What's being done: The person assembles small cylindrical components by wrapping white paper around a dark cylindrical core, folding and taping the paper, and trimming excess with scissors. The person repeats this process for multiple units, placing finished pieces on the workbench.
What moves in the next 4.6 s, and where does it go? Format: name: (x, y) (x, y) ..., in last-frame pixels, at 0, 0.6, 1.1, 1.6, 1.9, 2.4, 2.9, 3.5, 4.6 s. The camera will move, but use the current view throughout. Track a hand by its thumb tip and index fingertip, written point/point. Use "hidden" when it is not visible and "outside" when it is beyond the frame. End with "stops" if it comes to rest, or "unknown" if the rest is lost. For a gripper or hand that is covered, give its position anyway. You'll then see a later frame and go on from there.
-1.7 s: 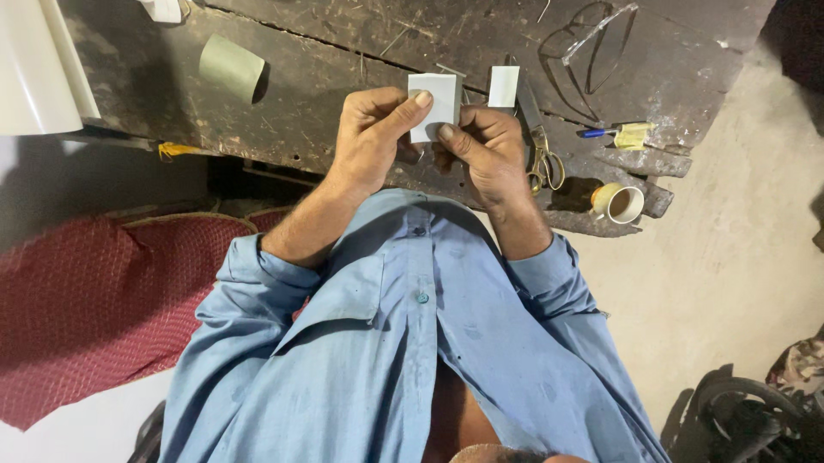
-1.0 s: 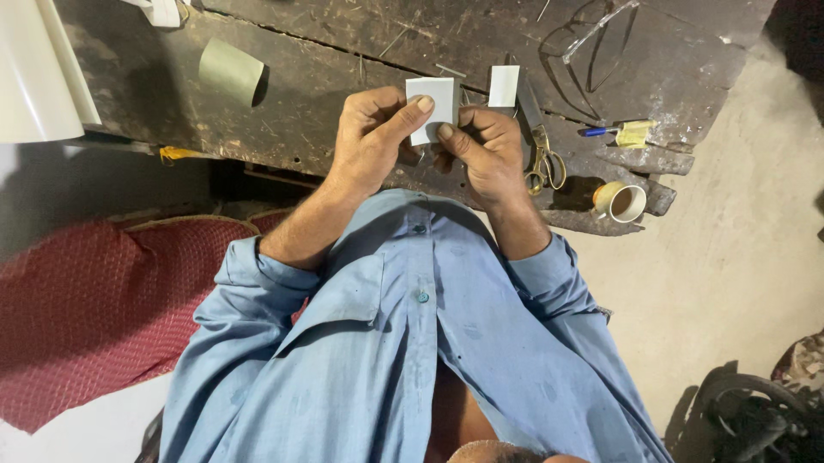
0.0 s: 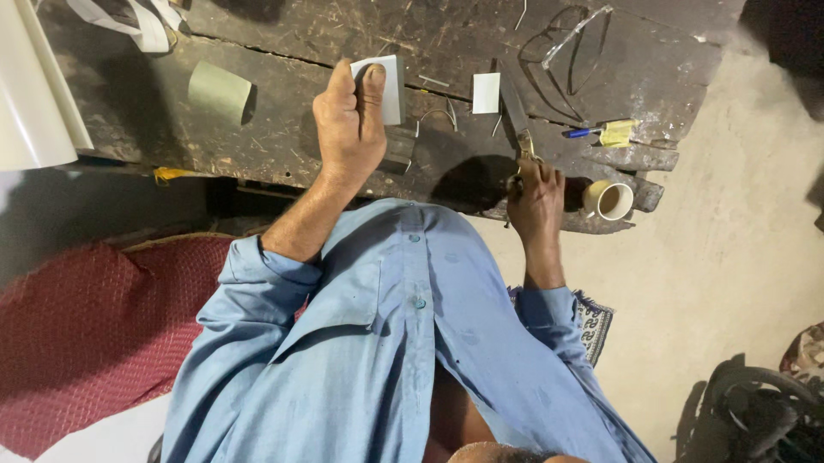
folded white-grey paper piece: (384, 90) (388, 65) (419, 48) (424, 51) (424, 51) (424, 53) (428, 64) (428, 80) (461, 135)
brass-handled scissors: (523, 139) (525, 137) (449, 154) (446, 156) (446, 156) (447, 156) (452, 152) (480, 132) (514, 132)
left hand: (377, 70)/(367, 87) (379, 44)/(374, 65) (410, 29)/(399, 47) (415, 34)/(407, 55) (414, 36)/(406, 61) (413, 37)/(410, 55) (419, 42)/(421, 57) (426, 61)/(419, 80) (457, 132)/(451, 104)
right hand: (514, 183)/(523, 162) (508, 172)/(513, 179) (458, 220)/(443, 202) (437, 215)/(439, 208) (433, 213)/(439, 210) (432, 208)/(441, 210) (439, 205)/(448, 206) (456, 170)/(477, 174) (461, 149)/(461, 148)

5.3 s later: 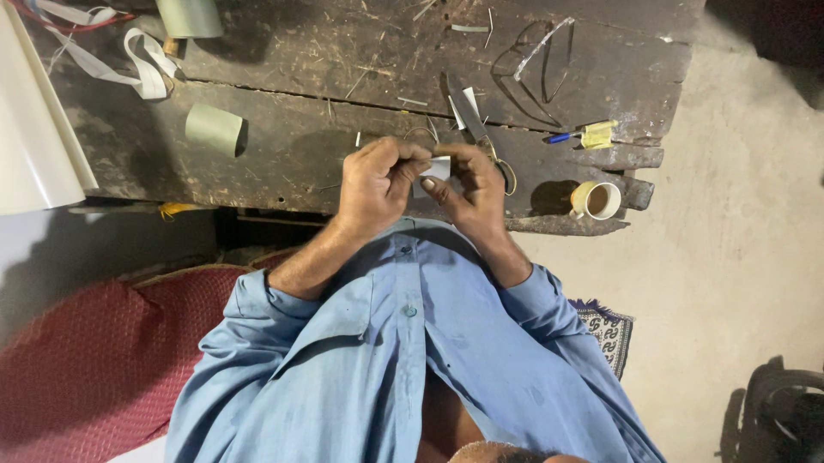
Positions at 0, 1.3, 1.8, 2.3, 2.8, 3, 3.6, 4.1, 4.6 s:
folded white-grey paper piece: (435, 172) (413, 233) (407, 201) (419, 216) (420, 217) (415, 216) (457, 148) (433, 151) (429, 170)
left hand: (425, 160)/(419, 159) (405, 212)/(408, 202) (391, 185)/(383, 182) (406, 197)/(406, 181) (412, 193)/(412, 176) (401, 182)/(401, 168) (434, 170)/(426, 162) (415, 157)/(407, 140) (418, 172)/(416, 144)
right hand: (428, 180)/(437, 159) (428, 219)/(427, 200) (465, 182)/(461, 170) (428, 198)/(429, 191) (432, 195)/(439, 188) (440, 192)/(446, 189) (483, 156)/(489, 160) (437, 169)/(445, 147) (445, 163)/(450, 154)

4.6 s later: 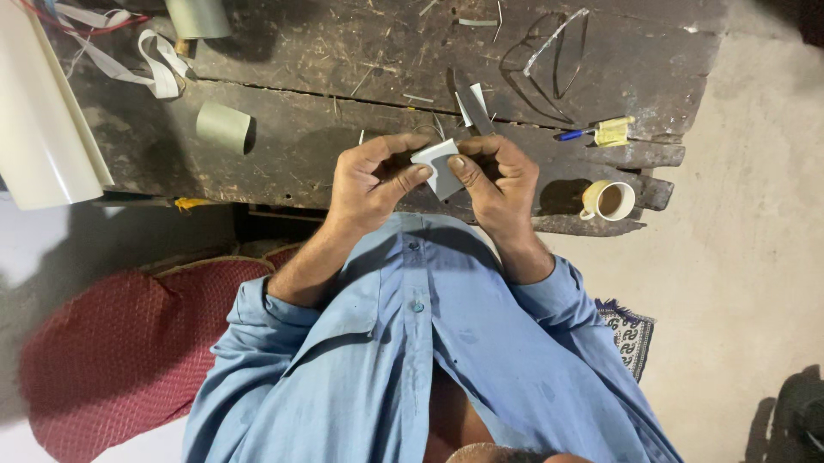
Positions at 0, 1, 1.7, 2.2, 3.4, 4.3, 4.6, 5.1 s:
folded white-grey paper piece: (439, 167) (431, 189) (427, 202) (354, 156) (419, 159) (417, 170) (408, 180) (404, 170)
left hand: (427, 169)/(425, 141) (427, 175)/(420, 168) (417, 179)/(415, 176) (335, 136)/(339, 146) (395, 162)/(390, 154) (398, 172)/(399, 160) (391, 177)/(391, 170) (376, 160)/(384, 156)
right hand: (455, 161)/(460, 151) (443, 172)/(442, 164) (437, 175)/(436, 170) (482, 136)/(478, 132) (430, 170)/(427, 168) (437, 177)/(432, 163) (421, 202)/(423, 161) (415, 187)/(410, 155)

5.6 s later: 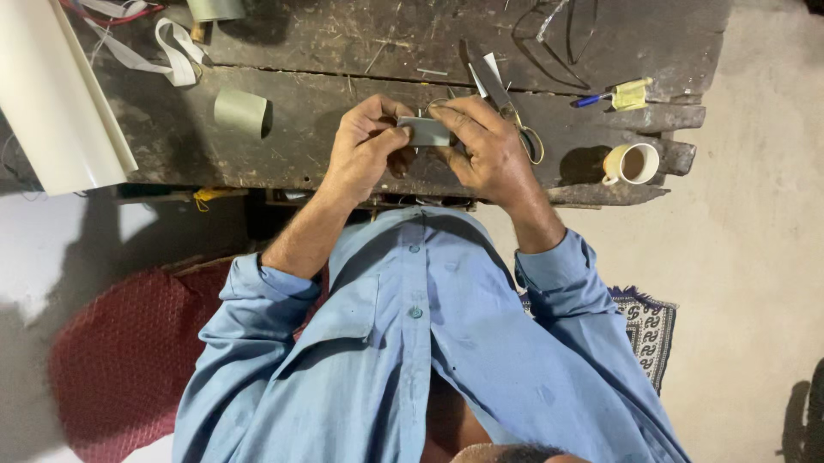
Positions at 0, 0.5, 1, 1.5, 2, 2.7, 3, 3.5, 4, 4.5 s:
folded white-grey paper piece: (425, 131) (422, 139) (424, 144) (451, 135) (451, 129) (420, 106) (415, 104) (411, 107) (410, 110) (413, 114)
dark cylindrical metal core: (402, 119) (402, 119) (402, 119) (402, 119) (398, 135) (384, 119) (385, 121) (390, 123) (393, 125) (397, 127)
left hand: (405, 129)/(408, 122) (407, 141)/(408, 130) (409, 148)/(411, 135) (404, 170)/(384, 111) (394, 170)/(401, 97) (388, 159)/(370, 85) (392, 161)/(372, 88) (395, 161)/(375, 89) (397, 161)/(384, 91) (398, 162)/(393, 94)
right hand: (439, 149)/(433, 108) (434, 158)/(430, 111) (435, 166)/(432, 123) (460, 149)/(457, 120) (454, 145)/(456, 117) (428, 121)/(425, 97) (425, 119)/(417, 98) (425, 115)/(417, 99) (424, 117)/(417, 104) (430, 115)/(420, 103)

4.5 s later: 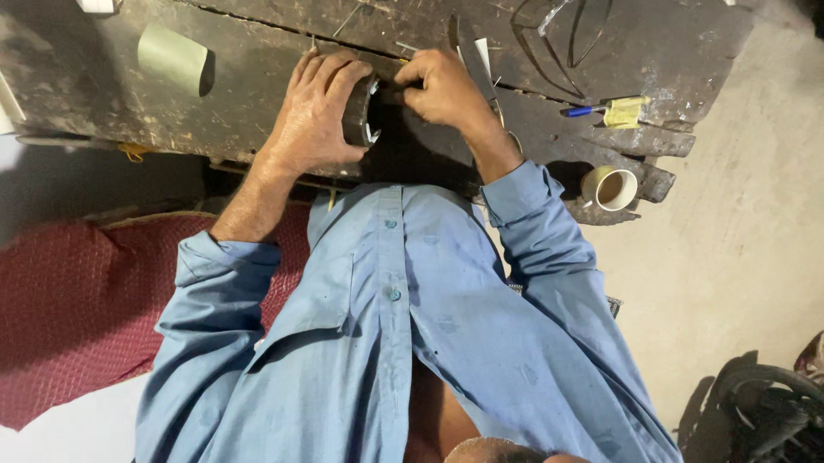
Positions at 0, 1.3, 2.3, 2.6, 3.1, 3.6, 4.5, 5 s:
left hand: (363, 143)/(364, 66) (363, 149)/(363, 74) (365, 147)/(363, 77) (367, 146)/(358, 77) (371, 147)/(365, 78) (383, 141)/(340, 65) (363, 116)/(358, 88) (355, 127)/(354, 111)
right hand: (407, 93)/(397, 78) (388, 103)/(386, 88) (392, 106)/(392, 101) (389, 104)/(389, 94) (392, 103)/(390, 88) (402, 100)/(398, 83) (409, 94)/(407, 72) (406, 105)/(408, 88)

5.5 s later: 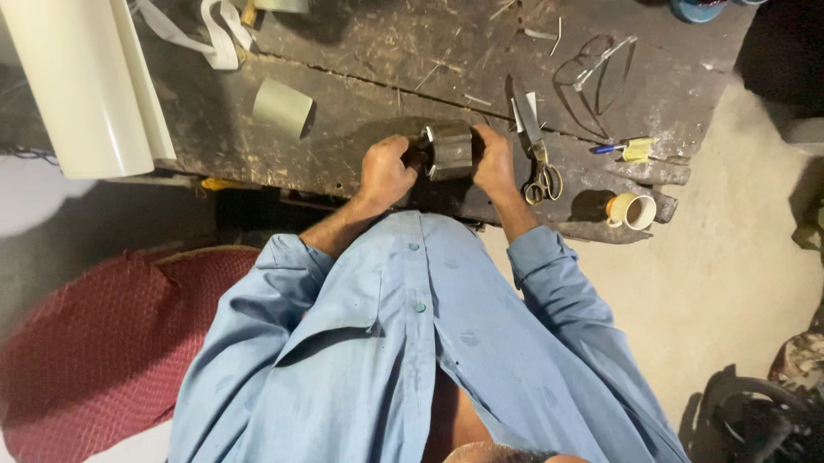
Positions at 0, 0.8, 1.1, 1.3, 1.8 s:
left hand: (422, 155)/(410, 150) (414, 154)/(410, 134) stops
right hand: (452, 147)/(459, 128) (441, 140)/(447, 124) (453, 130)/(451, 106) (456, 134)/(449, 106) (449, 128)/(449, 106)

